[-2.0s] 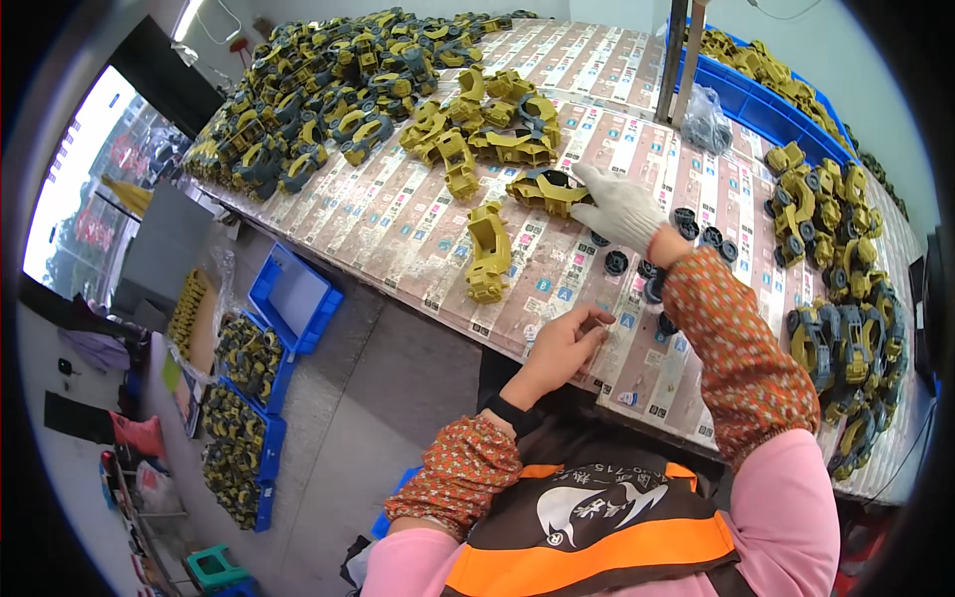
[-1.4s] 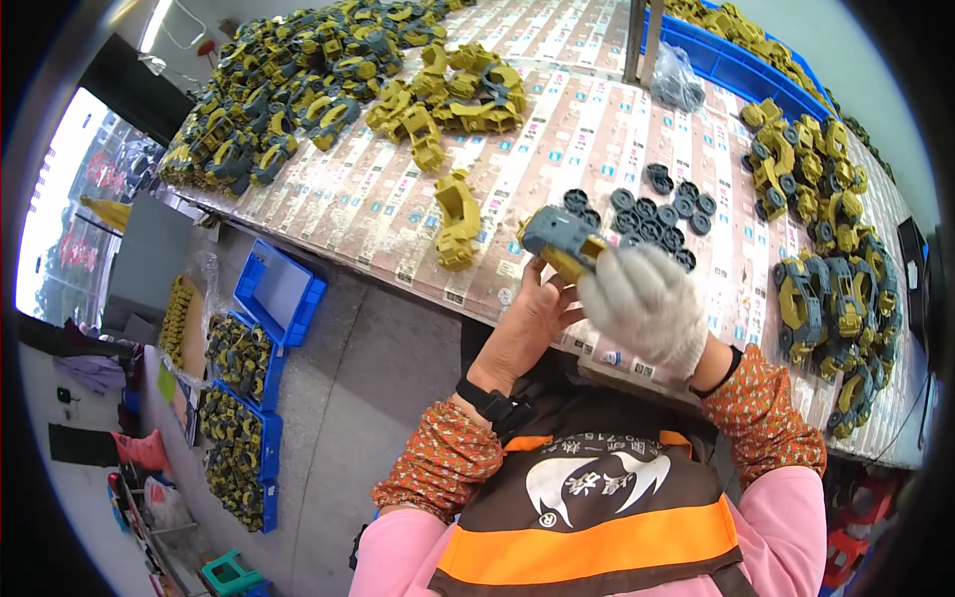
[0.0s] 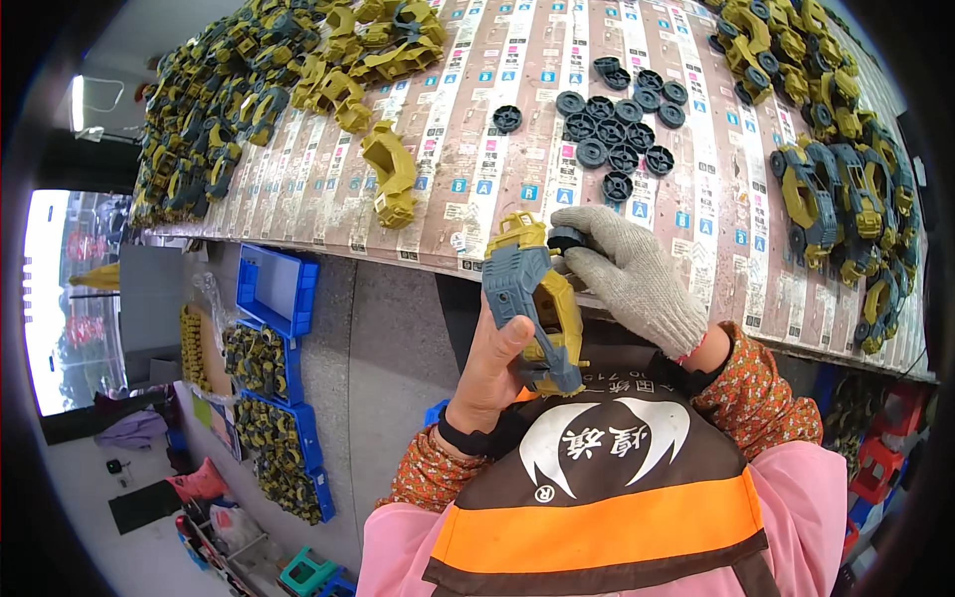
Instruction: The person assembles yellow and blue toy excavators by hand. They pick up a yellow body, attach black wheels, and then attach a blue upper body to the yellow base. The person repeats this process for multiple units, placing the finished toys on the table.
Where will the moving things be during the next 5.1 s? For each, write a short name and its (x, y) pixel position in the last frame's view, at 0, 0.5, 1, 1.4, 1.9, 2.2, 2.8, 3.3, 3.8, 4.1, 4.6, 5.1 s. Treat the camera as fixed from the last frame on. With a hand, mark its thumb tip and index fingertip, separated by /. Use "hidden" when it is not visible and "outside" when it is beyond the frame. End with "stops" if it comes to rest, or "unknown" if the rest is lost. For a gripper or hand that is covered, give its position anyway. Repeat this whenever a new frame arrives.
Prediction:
yellow and blue toy vehicle: (533, 306) (547, 297) (568, 299) (563, 300) (514, 282) (510, 272) (514, 268) (515, 262) (584, 270) (582, 317) (538, 268) (532, 282)
black toy wheel: (566, 239) (575, 245) (552, 236) (533, 229) (511, 221) (500, 212) (515, 206) hidden hidden hidden hidden hidden
black toy wheel: (616, 187) (616, 187) (616, 187) (616, 187) (621, 204) (615, 245) (581, 295) (583, 319) hidden hidden hidden hidden
left hand: (521, 318)/(530, 264) (566, 317)/(514, 247) (599, 353)/(542, 254) (581, 320)/(548, 256) (459, 266)/(515, 241) (480, 255)/(503, 228) (509, 259)/(504, 225) (571, 300)/(450, 231) (611, 319)/(565, 203) (552, 285)/(562, 226) (506, 243)/(539, 227) (488, 250)/(525, 221)
right hand: (573, 255)/(561, 221) (588, 267)/(580, 225) (617, 292)/(596, 258) (623, 213)/(615, 195) (635, 198)/(624, 181) (625, 262)/(616, 235) (597, 317)/(580, 280) (596, 338)/(581, 288) (663, 250)/(645, 191) (642, 310)/(626, 241) (644, 237)/(652, 218) (654, 169)/(668, 158)

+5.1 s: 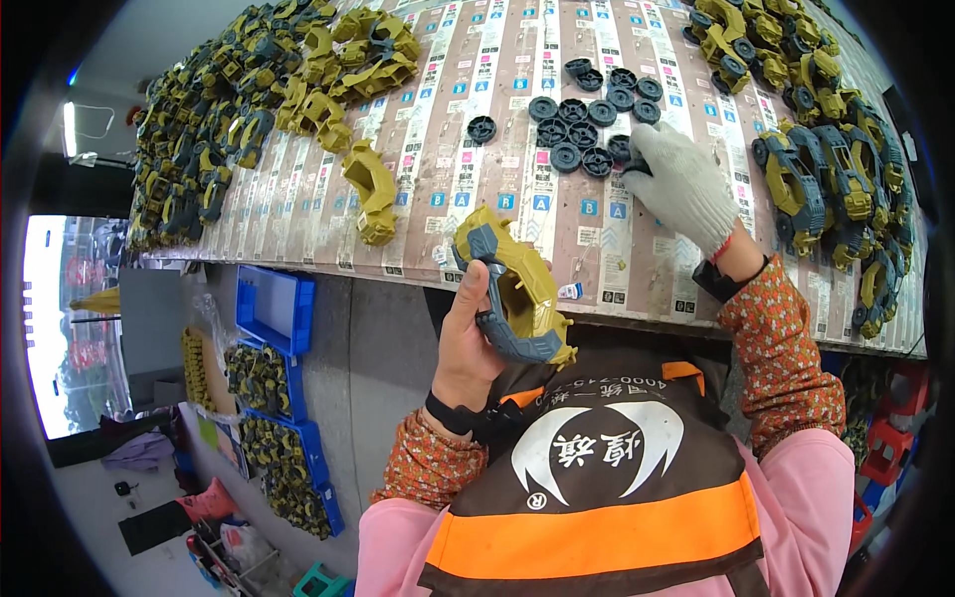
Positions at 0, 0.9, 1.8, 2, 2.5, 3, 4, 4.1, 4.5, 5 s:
yellow and blue toy vehicle: (512, 290) (537, 292) (563, 288) (550, 296) (506, 277) (516, 267) (513, 245) (523, 230) hidden (910, 299)
black toy wheel: (636, 164) (570, 231) (590, 259) (574, 235) (494, 209) (506, 196) (533, 173) (545, 153) hidden hidden
black toy wheel: (619, 148) (619, 148) (619, 148) (619, 148) (635, 168) (602, 279) hidden hidden hidden hidden
left hand: (464, 261)/(503, 229) (557, 277)/(514, 221) (590, 322)/(530, 237) (556, 278)/(532, 230) (455, 246)/(497, 230) (468, 238)/(514, 219) (502, 230)/(509, 199) (518, 221)/(531, 181) (641, 247)/(620, 169) (502, 220)/(502, 195)
right hand: (631, 168)/(645, 155) (583, 255)/(578, 213) (611, 290)/(600, 267) (630, 189)/(623, 191) (636, 172)/(639, 160) (595, 293)/(587, 262) (582, 342)/(609, 278) (595, 320)/(635, 250) (878, 280)/(903, 276) (887, 333)/(899, 333)

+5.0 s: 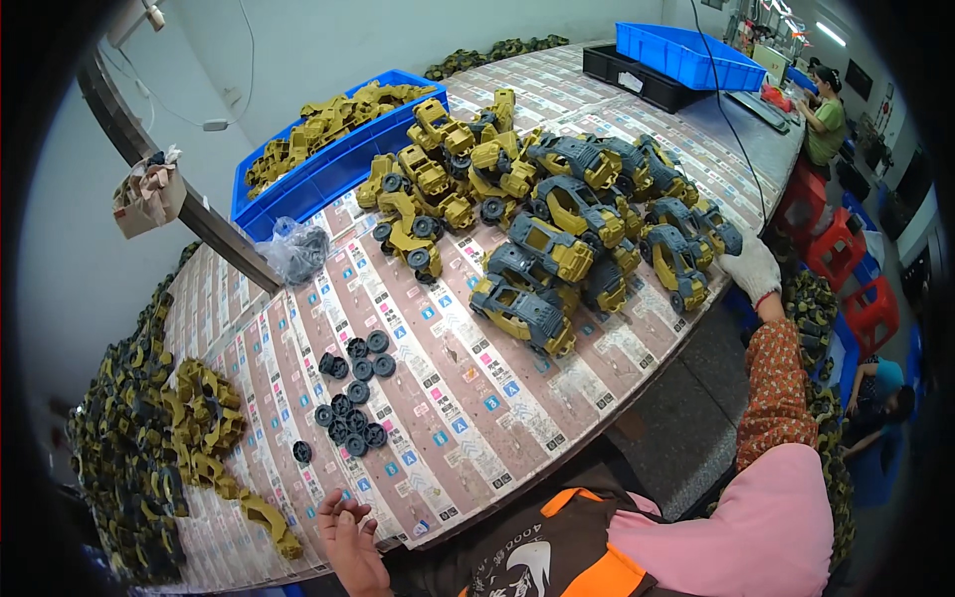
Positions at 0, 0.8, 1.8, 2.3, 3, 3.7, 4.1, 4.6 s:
yellow and blue toy vehicle: (707, 228) (658, 216) (658, 216) (658, 216) hidden hidden hidden hidden
yellow and blue toy vehicle: (221, 436) (221, 436) (221, 436) (221, 436) (221, 436) (228, 432) (310, 488) (372, 487)
yellow plastic toy body: (272, 525) (272, 525) (294, 503) (348, 518) (247, 496) stops
left hand: (344, 512)/(339, 491) (287, 526)/(275, 513) (304, 530)/(287, 493) (403, 523)/(358, 494) (242, 475)/(216, 468) (236, 442)/(219, 414) (342, 486)/(343, 488) (397, 511)/(349, 507)
right hand: (727, 257)/(739, 236) (728, 233)/(734, 206) (479, 461)/(459, 452) (405, 544)/(374, 500) (430, 493)/(411, 483) (426, 496)/(411, 488) (428, 482)/(409, 474) (424, 509)/(406, 457)

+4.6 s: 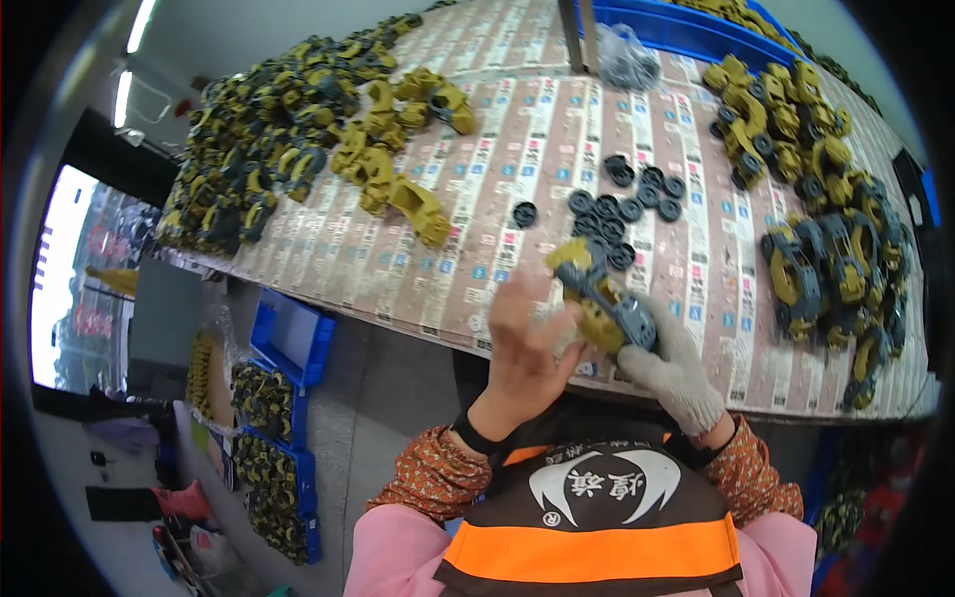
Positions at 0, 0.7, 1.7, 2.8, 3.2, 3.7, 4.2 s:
yellow and blue toy vehicle: (600, 300) (578, 343) (590, 355) (569, 350) stops
black toy wheel: (670, 209) (666, 202) (618, 305) (580, 293) (565, 285) (565, 288) (570, 291)
black toy wheel: (621, 255) (621, 255) (621, 255) (619, 255) (627, 289) (620, 359) (609, 374)
left hand: (577, 338)/(571, 301) (547, 307)/(589, 310) (593, 338)/(596, 313) (554, 312)/(581, 311) (531, 306)/(569, 306) (536, 312)/(573, 311) (542, 316)/(567, 314)
right hand: (618, 357)/(628, 299) (666, 209)/(671, 201) (627, 318)/(620, 289) (631, 244)/(643, 241) (626, 292)/(634, 274) (623, 371)/(620, 345) (622, 397)/(615, 367)

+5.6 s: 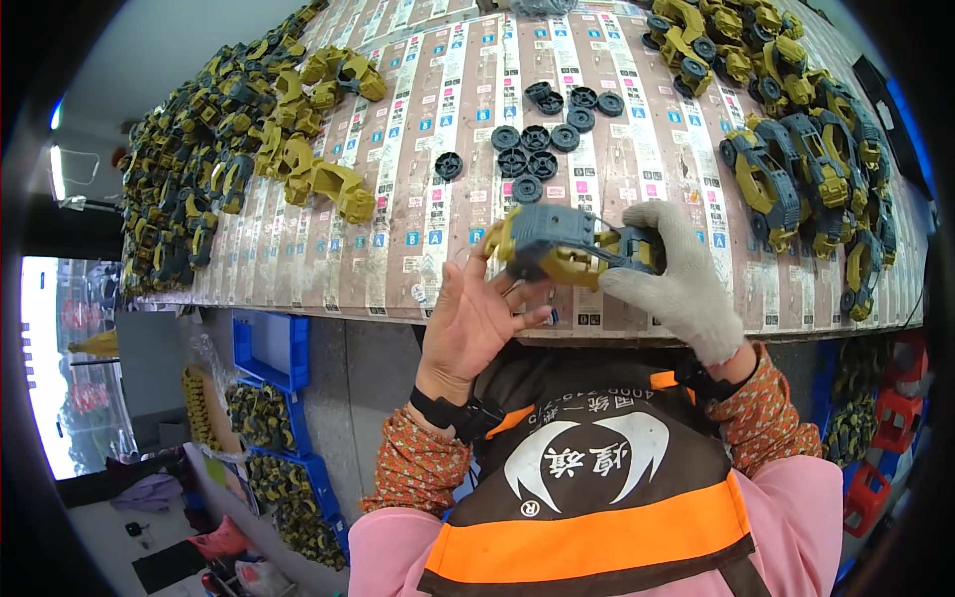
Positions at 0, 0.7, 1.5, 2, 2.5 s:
yellow and blue toy vehicle: (575, 248) (499, 287) (531, 302) (552, 300) (567, 314)
black toy wheel: (527, 190) (515, 180) (573, 248) (584, 257) hidden
left hand: (450, 262)/(504, 226) (432, 262)/(507, 237) (503, 291)/(520, 250) (581, 326)/(519, 230) (591, 361)/(534, 259)
right hand: (612, 286)/(628, 225) (533, 215)/(529, 191) (583, 259)/(572, 227) (595, 274)/(588, 237) (602, 313)/(595, 281)

